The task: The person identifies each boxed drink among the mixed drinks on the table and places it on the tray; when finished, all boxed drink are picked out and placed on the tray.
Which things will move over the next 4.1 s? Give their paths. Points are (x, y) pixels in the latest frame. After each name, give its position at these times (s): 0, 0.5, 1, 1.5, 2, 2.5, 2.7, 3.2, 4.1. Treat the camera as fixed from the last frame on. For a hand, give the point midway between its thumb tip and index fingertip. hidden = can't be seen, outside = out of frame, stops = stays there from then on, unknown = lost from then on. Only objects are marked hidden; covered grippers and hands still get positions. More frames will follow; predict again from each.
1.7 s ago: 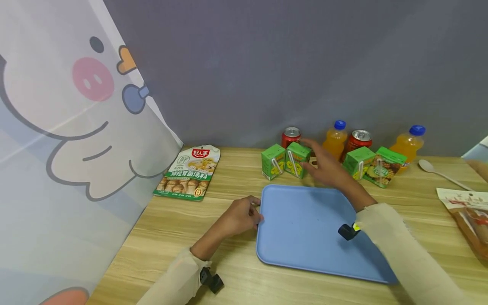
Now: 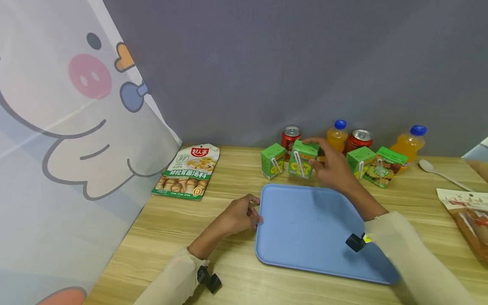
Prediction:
small green juice box: (303, 159) (295, 172) (294, 184) (288, 196) (284, 217) (282, 227) stops
right hand: (309, 151) (301, 166) (300, 178) (295, 191) (287, 214) (286, 226) (285, 227) (284, 227) (292, 151)

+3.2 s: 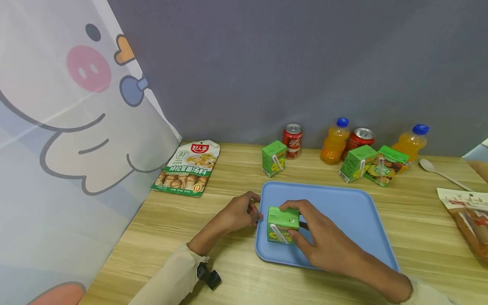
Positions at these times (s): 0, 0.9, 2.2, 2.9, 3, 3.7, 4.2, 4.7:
small green juice box: (274, 158) (274, 158) (277, 160) (281, 153) (282, 154) (284, 176) (284, 186) (283, 186)
right hand: (285, 225) (294, 149) (281, 154) (287, 144) (288, 145) (290, 171) (289, 181) (288, 182)

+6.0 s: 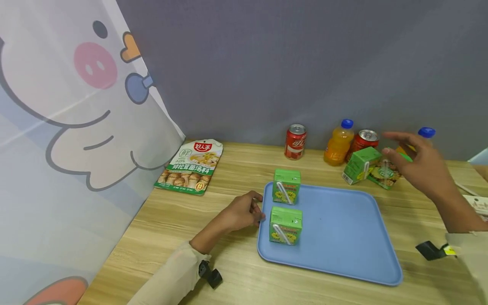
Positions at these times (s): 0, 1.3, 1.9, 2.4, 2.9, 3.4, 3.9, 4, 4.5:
wide green drink carton with cartoon print: (387, 170) (393, 169) (409, 167) (405, 181) (387, 202) (363, 221) (351, 229) stops
right hand: (391, 143) (409, 160) (433, 156) (427, 171) (404, 197) (377, 219) (362, 226) stops

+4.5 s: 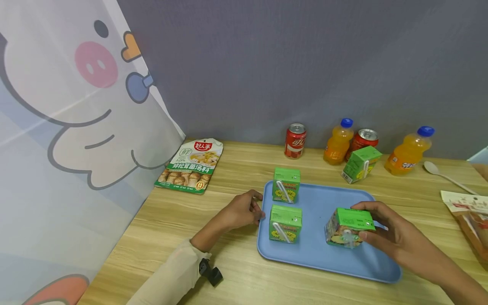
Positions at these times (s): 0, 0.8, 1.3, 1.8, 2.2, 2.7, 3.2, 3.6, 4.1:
small green juice box: (362, 164) (362, 164) (362, 164) (362, 164) (363, 167) (362, 167) (364, 164) (358, 175) (349, 191)
right hand: (360, 225) (385, 178) (387, 148) (379, 152) (375, 159) (374, 162) (375, 160) (370, 172) (359, 189)

